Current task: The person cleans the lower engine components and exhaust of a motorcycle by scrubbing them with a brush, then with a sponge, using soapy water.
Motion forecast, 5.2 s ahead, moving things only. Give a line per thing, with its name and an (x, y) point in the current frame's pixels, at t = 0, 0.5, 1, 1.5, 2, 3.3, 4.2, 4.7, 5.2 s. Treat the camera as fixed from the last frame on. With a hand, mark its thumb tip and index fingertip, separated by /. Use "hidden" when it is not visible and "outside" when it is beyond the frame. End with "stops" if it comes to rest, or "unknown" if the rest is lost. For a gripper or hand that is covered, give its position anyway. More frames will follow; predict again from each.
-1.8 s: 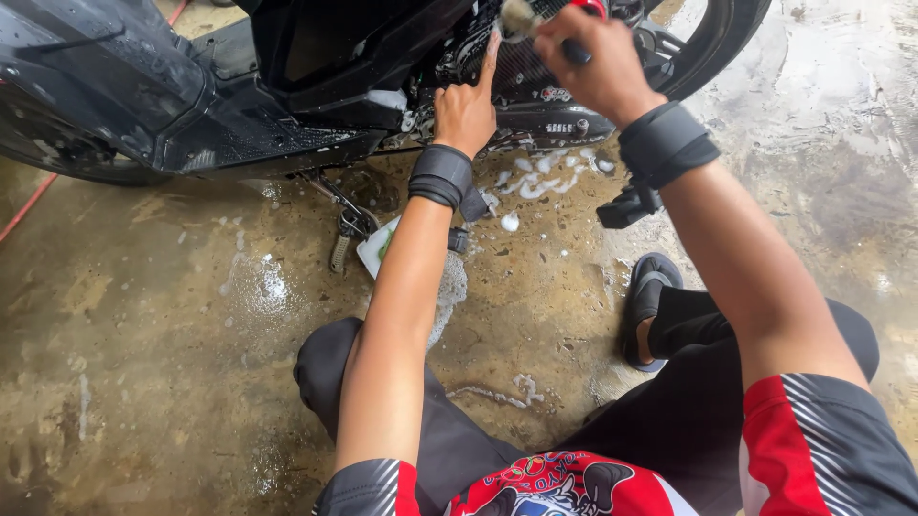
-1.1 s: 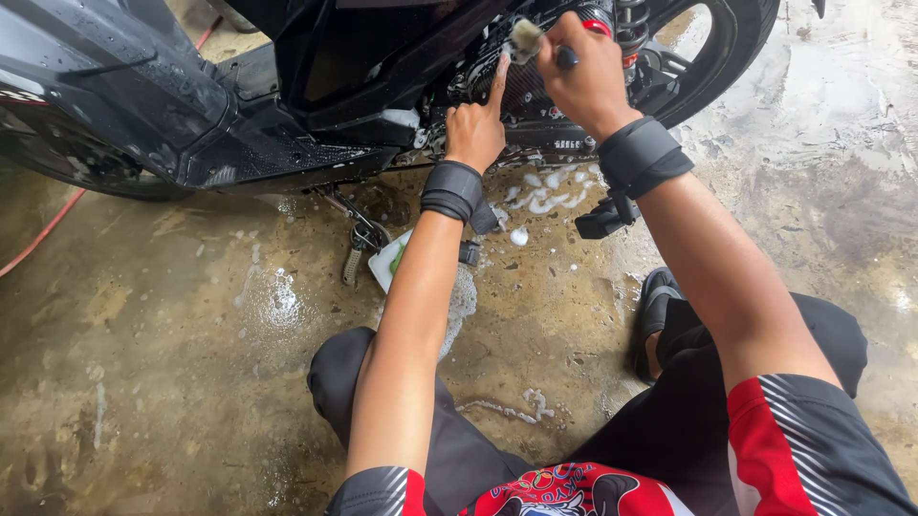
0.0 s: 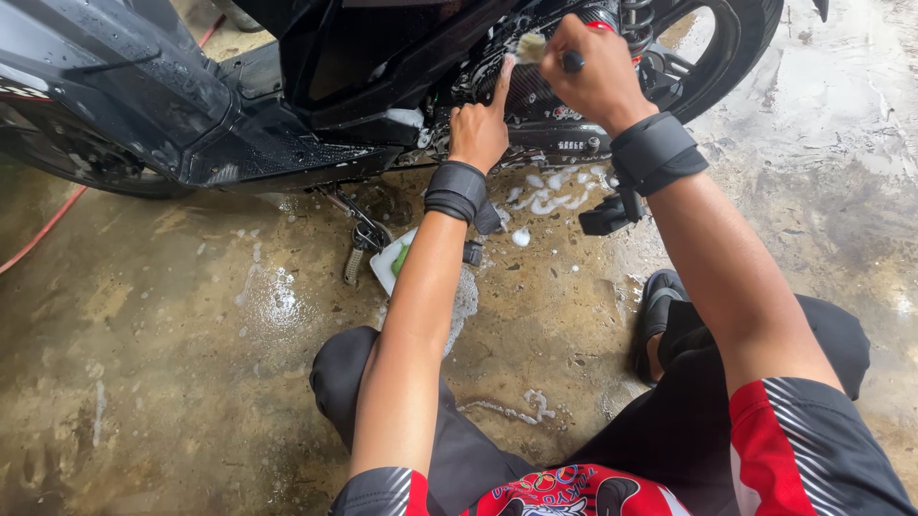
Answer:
small wooden brush with black handle tip: (549, 54) (549, 47) (563, 46) (542, 66) (541, 69) (527, 80) (555, 58) stops
right hand: (545, 54)/(555, 50) (547, 66)/(547, 48) (562, 82)/(556, 69) (543, 90)/(538, 84) (539, 94)/(535, 86) (530, 100)/(523, 93) (554, 78)/(548, 66) (545, 83)/(543, 66) (539, 68)/(540, 61)

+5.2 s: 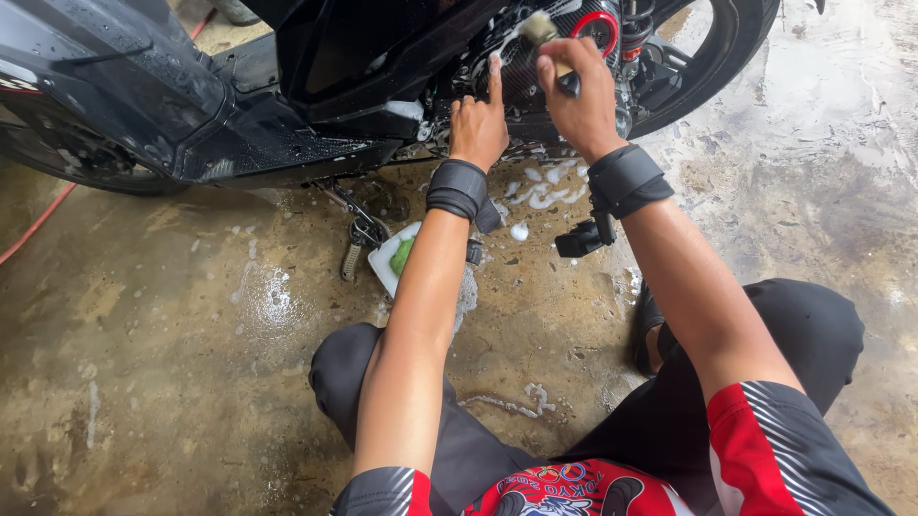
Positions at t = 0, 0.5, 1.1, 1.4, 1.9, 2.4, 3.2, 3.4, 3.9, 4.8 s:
small wooden brush with black handle tip: (552, 53) (531, 80) (528, 84) (573, 52) (556, 54) (545, 61) (624, 51) (630, 51) (623, 52) (657, 78)
left hand: (490, 116)/(489, 55) (492, 117)/(488, 58) (494, 119)/(486, 64) (494, 120)/(487, 61) (491, 113)/(483, 66) (492, 121)/(500, 59) (547, 103)/(567, 41) (555, 104)/(569, 41) (562, 99)/(578, 37) (563, 111)/(595, 59)
right hand: (541, 64)/(542, 57) (522, 89)/(520, 87) (519, 102)/(513, 96) (560, 55)/(564, 46) (540, 65)/(540, 62) (535, 72)/(533, 67) (616, 47)/(610, 45) (623, 44)/(618, 43) (614, 49)/(605, 48) (645, 79)/(644, 67)

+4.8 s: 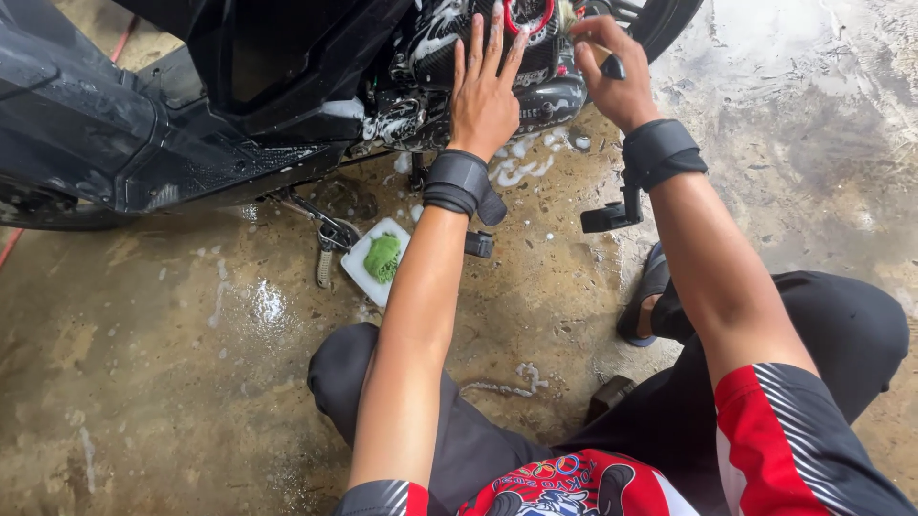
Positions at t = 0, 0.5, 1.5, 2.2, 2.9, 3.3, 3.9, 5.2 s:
small wooden brush with black handle tip: (592, 40) (574, 70) (565, 80) (578, 52) (574, 63) (578, 70) (574, 78) (570, 80)
left hand: (500, 87)/(523, 26) (486, 104)/(531, 57) (494, 106)/(525, 61) (494, 106)/(524, 60) (491, 110)/(520, 65) (490, 112)/(522, 67) stops
right hand: (580, 44)/(577, 29) (567, 69)/(575, 52) (554, 79)/(562, 62) (557, 40)/(569, 19) (562, 56)/(567, 35) (575, 70)/(579, 61) (558, 77)/(557, 64) (560, 78)/(565, 62)

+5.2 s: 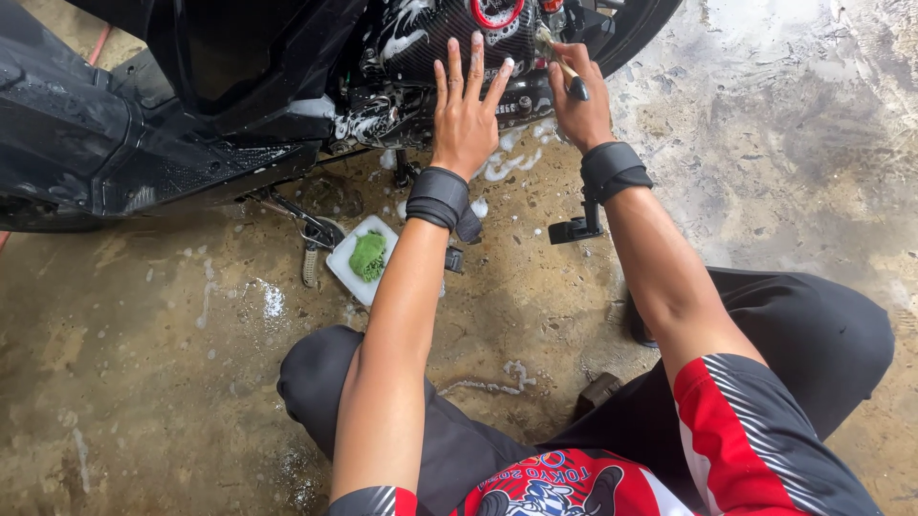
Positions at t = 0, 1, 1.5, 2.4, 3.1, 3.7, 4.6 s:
small wooden brush with black handle tip: (562, 64) (558, 68) (562, 64) (560, 67) (561, 68) (557, 72) (553, 112)
left hand: (479, 105)/(510, 58) (479, 105)/(509, 63) (475, 108)/(509, 65) (475, 108)/(506, 67) (478, 109)/(507, 68) (476, 114)/(505, 72) (468, 128)/(487, 85)
right hand: (551, 62)/(556, 45) (544, 65)/(550, 48) (553, 67)/(563, 53) (549, 65)/(560, 51) (553, 64)/(567, 65) (537, 68)/(551, 65) (547, 115)/(555, 109)

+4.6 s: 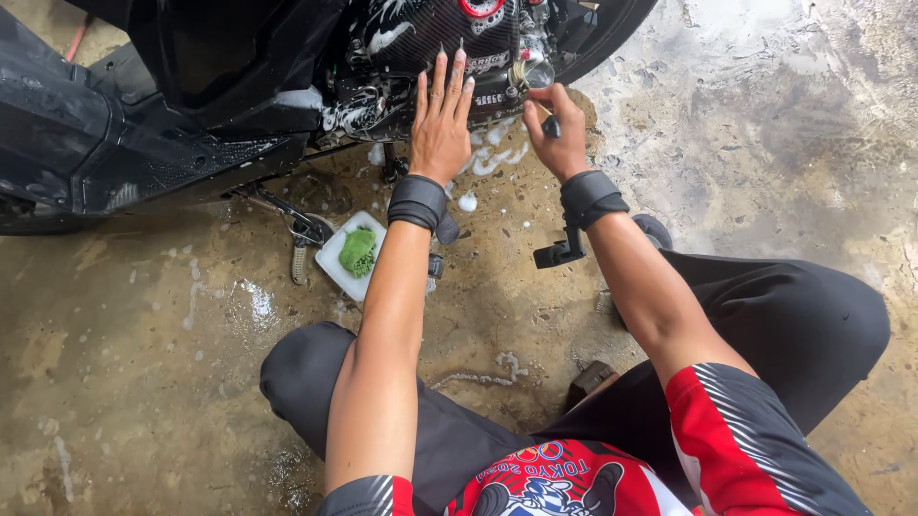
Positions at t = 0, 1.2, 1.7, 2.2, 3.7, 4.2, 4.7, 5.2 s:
small wooden brush with black handle tip: (534, 99) (432, 108) (440, 110) (406, 124) (444, 113) (431, 118) (439, 138) (399, 166)
left hand: (451, 116)/(469, 74) (416, 147)/(418, 117) (371, 150)/(372, 128) (367, 153)/(363, 112) (371, 160)/(364, 112) (375, 170)/(379, 144) (392, 180)/(386, 148) (366, 166)/(368, 136)
right hand: (528, 103)/(535, 96) (426, 112)/(442, 107) (423, 101)/(438, 103) (404, 131)/(405, 126) (433, 113)/(421, 107) (429, 117)/(419, 112) (436, 141)/(433, 132) (388, 164)/(390, 155)

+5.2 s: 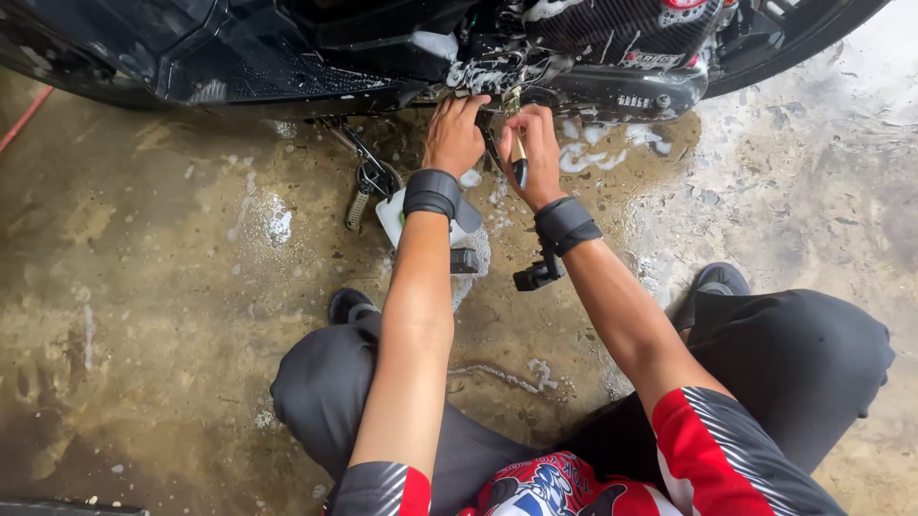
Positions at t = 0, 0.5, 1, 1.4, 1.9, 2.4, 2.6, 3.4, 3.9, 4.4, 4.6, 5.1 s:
small wooden brush with black handle tip: (516, 135) (483, 129) (470, 139) (475, 143) (510, 147) (538, 171) (561, 176) (720, 131) (712, 139) (640, 152) (657, 134) (701, 137)
left hand: (471, 125)/(484, 95) (435, 115)/(448, 87) (422, 141)/(428, 99) (419, 150)/(420, 105) (443, 168)/(449, 128) (414, 180)/(412, 149) (423, 186)/(425, 156) (562, 132)/(576, 101) (572, 133)/(591, 102) stops
right hand: (505, 129)/(512, 120) (481, 149)/(477, 135) (459, 137)/(459, 131) (473, 132)/(479, 130) (504, 134)/(507, 129) (528, 165)/(529, 155) (549, 166)/(548, 160) (719, 126)/(722, 124) (709, 124)/(709, 122) (642, 144)/(640, 148) (649, 125)/(648, 128) (703, 117)/(705, 117)

